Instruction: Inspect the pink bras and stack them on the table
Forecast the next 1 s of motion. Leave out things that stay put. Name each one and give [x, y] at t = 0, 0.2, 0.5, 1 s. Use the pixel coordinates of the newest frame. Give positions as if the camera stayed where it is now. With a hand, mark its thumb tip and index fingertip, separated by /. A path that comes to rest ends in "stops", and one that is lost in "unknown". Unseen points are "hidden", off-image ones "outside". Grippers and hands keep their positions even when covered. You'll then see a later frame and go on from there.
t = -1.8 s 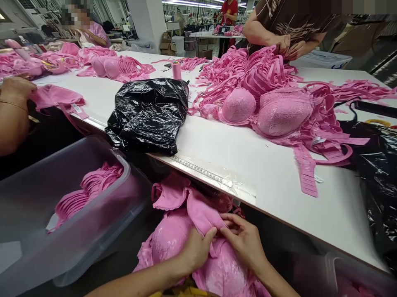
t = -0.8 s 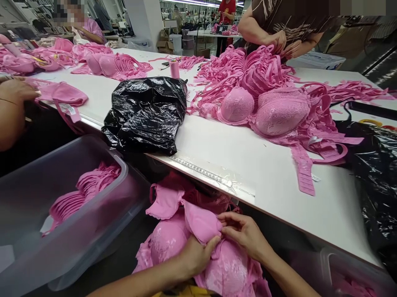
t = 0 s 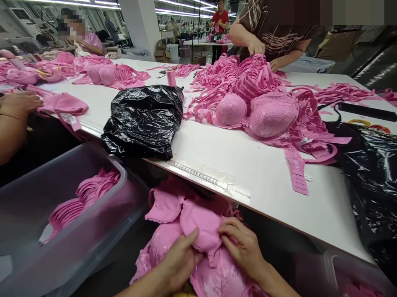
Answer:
pink lace bras (nested bunch): [198, 229] [199, 237] [202, 238] [201, 241]
left hand: [204, 229]/[212, 235] [204, 229]/[204, 224] [209, 236]/[204, 222] [208, 236]/[197, 223]
right hand: [224, 234]/[215, 234] [226, 240]/[221, 236] [216, 226]/[216, 214] [212, 235]/[217, 232]

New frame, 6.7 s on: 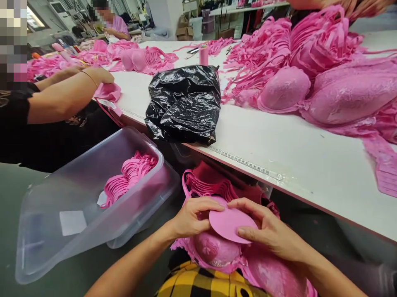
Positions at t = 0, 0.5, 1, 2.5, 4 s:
pink oval foam pad: [233, 224] [243, 212] [237, 205] [241, 207] [221, 203]
left hand: [221, 224]/[229, 213] [228, 225]/[227, 203] [231, 208]/[226, 193] [246, 211]/[243, 200] [216, 200]/[221, 201]
right hand: [236, 229]/[228, 207] [246, 219]/[240, 203] [251, 222]/[241, 202] [248, 210]/[242, 198] [223, 203]/[217, 201]

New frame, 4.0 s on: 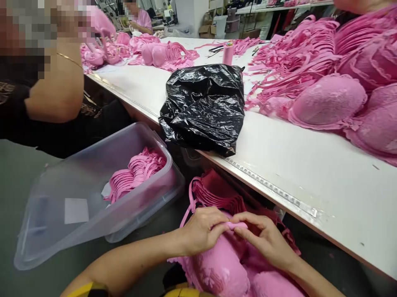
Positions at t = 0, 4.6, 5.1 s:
pink lace bras (nested bunch): [226, 257] [222, 235] [222, 235]
left hand: [229, 222]/[235, 222] [208, 185]/[211, 186] [206, 184]/[210, 187]

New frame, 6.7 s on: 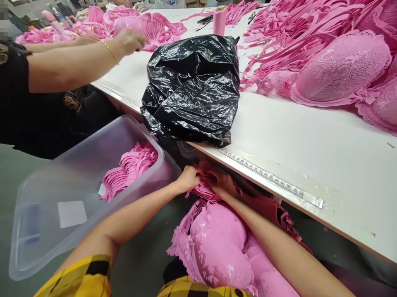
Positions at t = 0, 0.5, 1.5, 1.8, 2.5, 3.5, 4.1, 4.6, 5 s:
left hand: [199, 176]/[206, 178] [202, 174]/[205, 174] [205, 181]/[207, 178] [204, 179]/[205, 176] [202, 189]/[201, 185] [203, 195]/[207, 192] [205, 193]/[206, 195] [210, 188]/[212, 189] [213, 189]/[212, 190]

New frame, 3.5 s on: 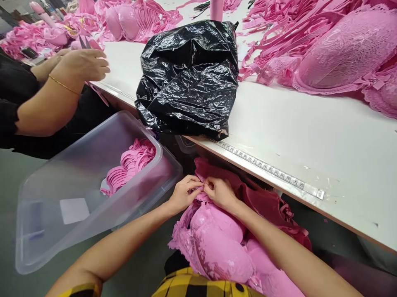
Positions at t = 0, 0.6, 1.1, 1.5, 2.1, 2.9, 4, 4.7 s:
pink lace bras (nested bunch): [217, 223] [217, 221] [218, 219] [215, 222] [222, 224] [219, 223] [225, 227] [218, 221]
left hand: [202, 190]/[205, 186] [204, 187]/[205, 189] [208, 183]/[211, 183] [212, 183]/[210, 184] [216, 182]/[213, 185] [212, 198]/[211, 200] [215, 194]/[210, 194] [213, 186]/[205, 188]
right hand: [206, 186]/[205, 190] [207, 185]/[207, 190] [210, 182]/[207, 185] [213, 182]/[210, 186] [217, 194]/[217, 192] [218, 194]/[214, 197] [213, 194]/[210, 199] [224, 194]/[223, 199]

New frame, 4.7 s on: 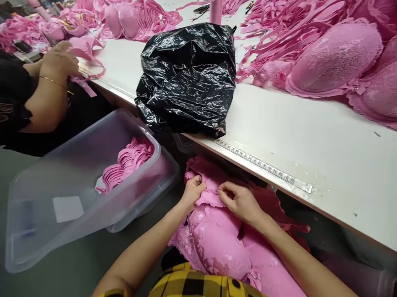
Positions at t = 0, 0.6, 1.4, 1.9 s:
right hand: [221, 191]/[220, 195] [215, 193]/[213, 197] [212, 196]/[208, 200] [217, 195]/[216, 200]

